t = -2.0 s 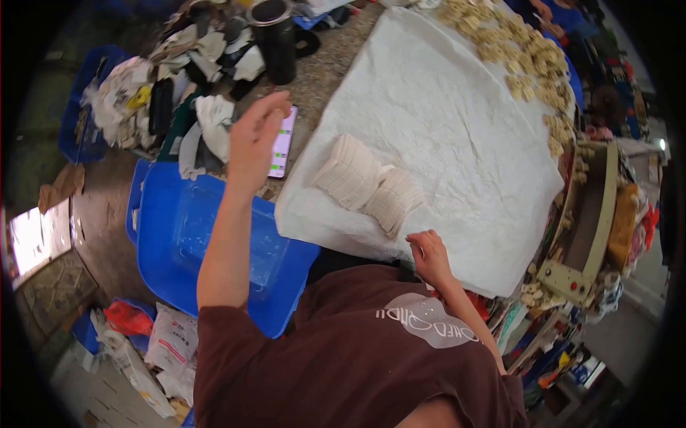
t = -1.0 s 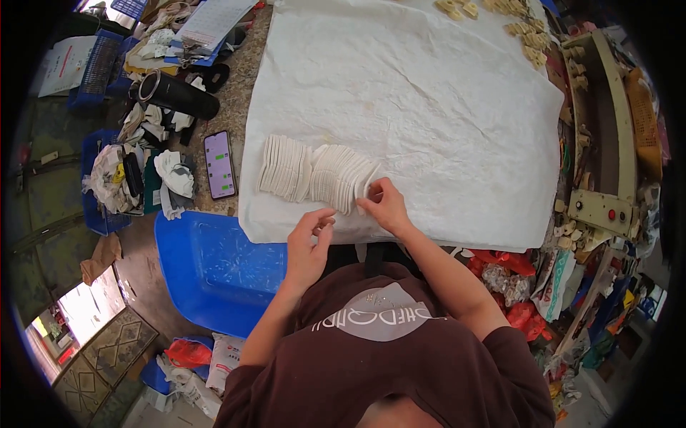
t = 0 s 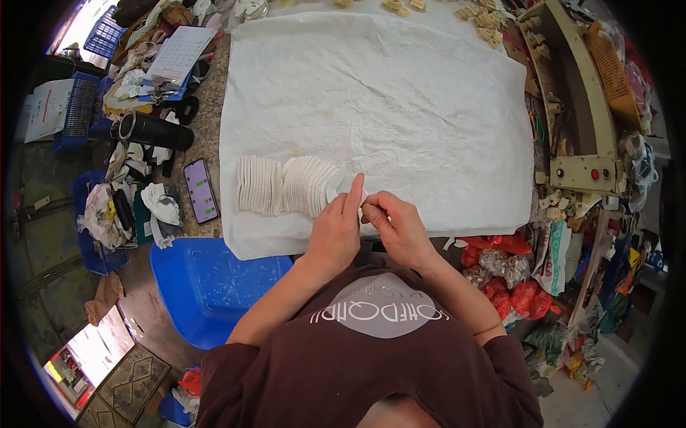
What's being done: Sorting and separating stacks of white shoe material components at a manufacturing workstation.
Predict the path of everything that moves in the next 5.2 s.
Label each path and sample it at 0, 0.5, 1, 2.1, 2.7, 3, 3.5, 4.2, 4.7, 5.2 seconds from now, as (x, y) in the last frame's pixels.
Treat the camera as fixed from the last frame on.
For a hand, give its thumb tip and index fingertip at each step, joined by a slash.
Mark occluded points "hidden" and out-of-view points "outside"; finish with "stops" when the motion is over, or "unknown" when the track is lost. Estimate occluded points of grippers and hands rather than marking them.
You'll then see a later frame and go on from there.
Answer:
curved white shoe piece: (362, 203) (368, 204) (372, 203) (367, 213) (376, 213) (375, 212) (376, 207) (368, 218) (362, 221) (378, 231)
left hand: (354, 216)/(358, 175) (359, 218)/(364, 175) (366, 220)/(375, 180) (355, 223)/(365, 180) (364, 222)/(376, 177) (363, 225)/(376, 178) (366, 220)/(376, 193) (360, 218)/(368, 215) (358, 222)/(357, 220) (372, 224)/(366, 226)
right hand: (367, 207)/(366, 207) (371, 208)/(372, 211) (375, 209)/(375, 214) (368, 212)/(370, 217) (378, 211)/(377, 216) (377, 211)/(378, 217) (378, 216)/(378, 222) (374, 229)/(374, 226) (369, 226)/(371, 225) (384, 231)/(385, 230)

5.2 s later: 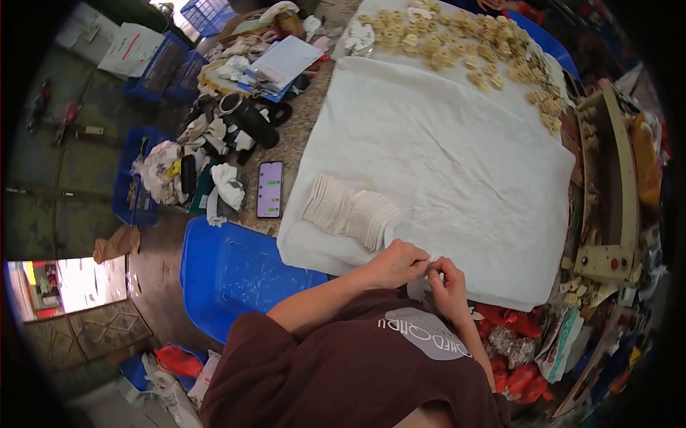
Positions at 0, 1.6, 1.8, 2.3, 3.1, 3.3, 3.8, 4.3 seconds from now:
white table cloth: (434, 177) (418, 180) (419, 182) (431, 186) (431, 194) (429, 189) (429, 186) (436, 179)
curved white shoe piece: (427, 270) (506, 266) (506, 266) (492, 263) (486, 278) (486, 280) (501, 254) (475, 251)
left hand: (424, 263)/(418, 263) (512, 256)/(508, 260) (512, 257)/(508, 261) (496, 253)/(493, 258) (494, 275)/(492, 269) (493, 276)/(492, 269) (507, 255)/(506, 244) (462, 256)/(482, 239)
right hand: (431, 272)/(431, 272) (527, 275)/(531, 264) (536, 276)/(541, 270) (561, 240)/(562, 236) (558, 257)/(560, 255) (556, 252)/(560, 252) (555, 256)/(558, 251) (483, 252)/(475, 250)

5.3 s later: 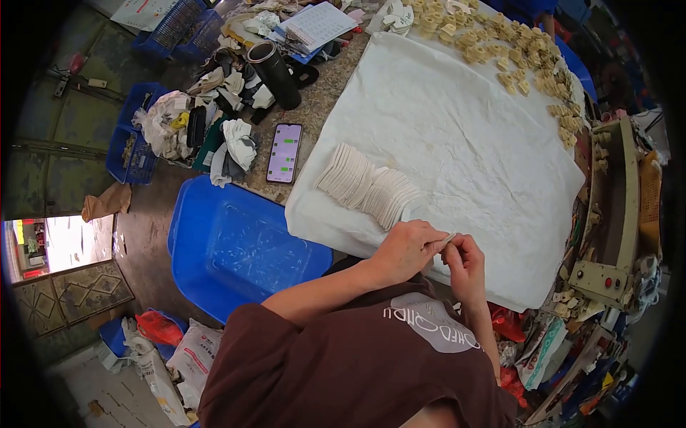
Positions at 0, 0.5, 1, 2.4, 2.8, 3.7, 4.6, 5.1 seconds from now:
curved white shoe piece: (443, 248) (435, 261) (426, 259) (427, 268) (425, 267) (430, 255) (440, 249) (435, 243)
left hand: (440, 245)/(449, 234) (431, 248)/(433, 247) (426, 246)/(427, 239) (424, 253)/(423, 255) (425, 255)/(421, 258) (278, 203)/(279, 188) (434, 256)/(446, 241) (428, 243)/(426, 243)
right hand: (449, 245)/(447, 249) (443, 253)/(442, 255) (434, 252)/(434, 250) (433, 262)/(436, 263) (435, 262)/(435, 267) (447, 257)/(441, 254) (439, 258)/(439, 251) (438, 256)/(441, 254)

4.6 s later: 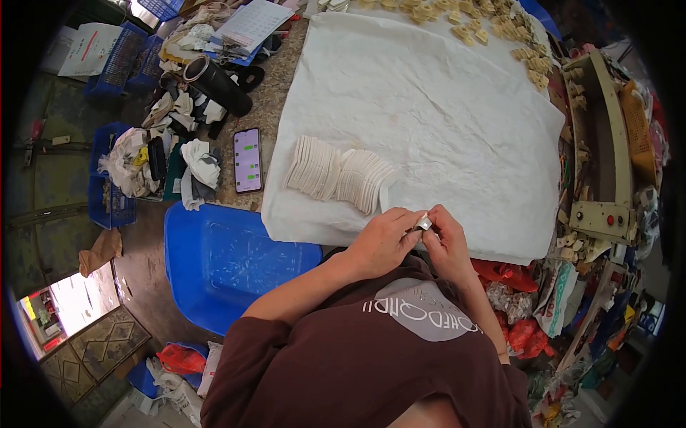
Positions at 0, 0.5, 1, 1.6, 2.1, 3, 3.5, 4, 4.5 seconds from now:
curved white shoe piece: (422, 225) (415, 219) (424, 221) (412, 211) (411, 196) (459, 197) stops
curved white shoe piece: hidden hidden hidden hidden hidden hidden (418, 226) (425, 214) (433, 197)
left hand: (417, 233)/(427, 215) (409, 220)/(407, 221) (415, 225)/(425, 213) (396, 199)/(395, 216) (371, 180)/(372, 197) (390, 187)/(400, 170) (431, 210)/(430, 211) (422, 180)/(442, 193) (431, 200)/(441, 185)
right hand: (424, 233)/(423, 225) (423, 232)/(426, 229) (423, 230)/(422, 229) (426, 225)/(427, 226) (465, 237)/(469, 236) (460, 266)/(463, 262) (449, 221)/(446, 215) (439, 249)/(446, 241) (448, 215)/(445, 209)

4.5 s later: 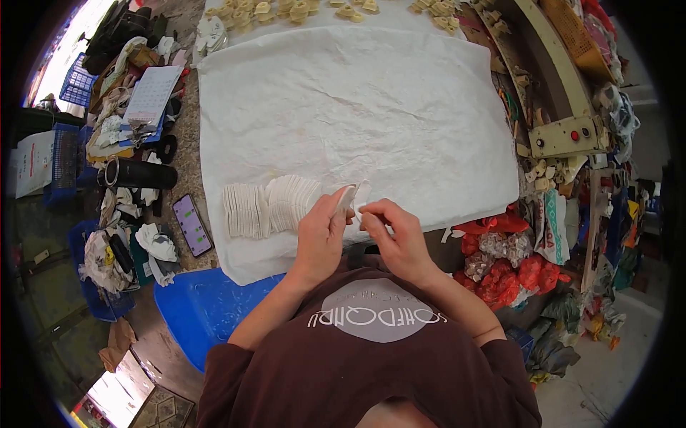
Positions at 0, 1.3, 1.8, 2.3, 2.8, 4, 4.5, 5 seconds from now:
curved white shoe piece: (345, 207) (349, 237) (317, 209) (370, 223) (363, 205) (366, 200) stops
curved white shoe piece: hidden hidden hidden hidden hidden (301, 208) (355, 226) (358, 226)
left hand: (345, 211)/(352, 190) (345, 211)/(359, 216) (287, 180)/(300, 189) (357, 205)/(362, 210) (330, 228)/(328, 213) (303, 201)/(302, 187) (344, 227)/(357, 202) (351, 232)/(363, 209)
right hand: (367, 219)/(364, 213) (359, 245)/(364, 244) (397, 259)/(397, 254) (371, 235)/(373, 231) (368, 211)/(376, 207) (373, 212)/(374, 207) (363, 217)/(359, 218) (366, 219)/(367, 226)

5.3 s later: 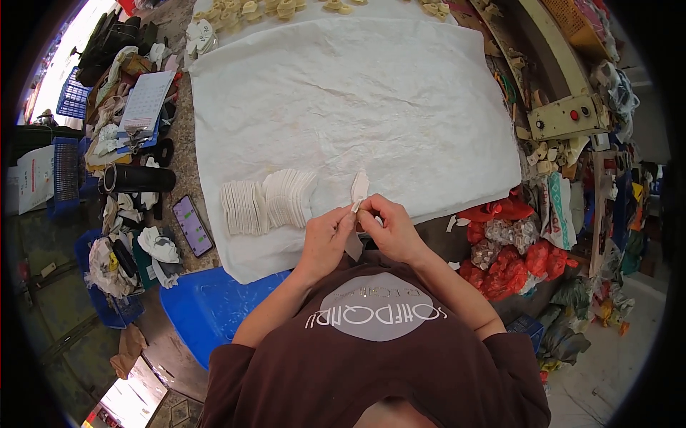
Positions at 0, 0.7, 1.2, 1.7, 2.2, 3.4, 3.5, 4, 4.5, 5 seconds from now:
curved white shoe piece: (354, 230) (349, 234) (359, 225) (335, 210) (349, 203) (363, 187) stops
curved white shoe piece: hidden hidden hidden hidden hidden (313, 193) (314, 194) (345, 224) (348, 206) (361, 201)
left hand: (353, 216)/(359, 207) (346, 211)/(354, 225) (358, 215)/(362, 204) (330, 193)/(336, 204) (329, 179)/(330, 184) (310, 208)/(309, 193) (310, 209)/(310, 194) (338, 220)/(339, 215) (348, 206)/(360, 196) (352, 222)/(364, 191)
right hand: (360, 215)/(360, 215) (364, 234)/(366, 233) (363, 214)/(364, 221) (363, 233)/(362, 230) (416, 247)/(417, 230) (379, 200)/(382, 191) (379, 200)/(381, 191) (351, 235)/(351, 226) (370, 227)/(366, 220) (367, 209)/(364, 213)

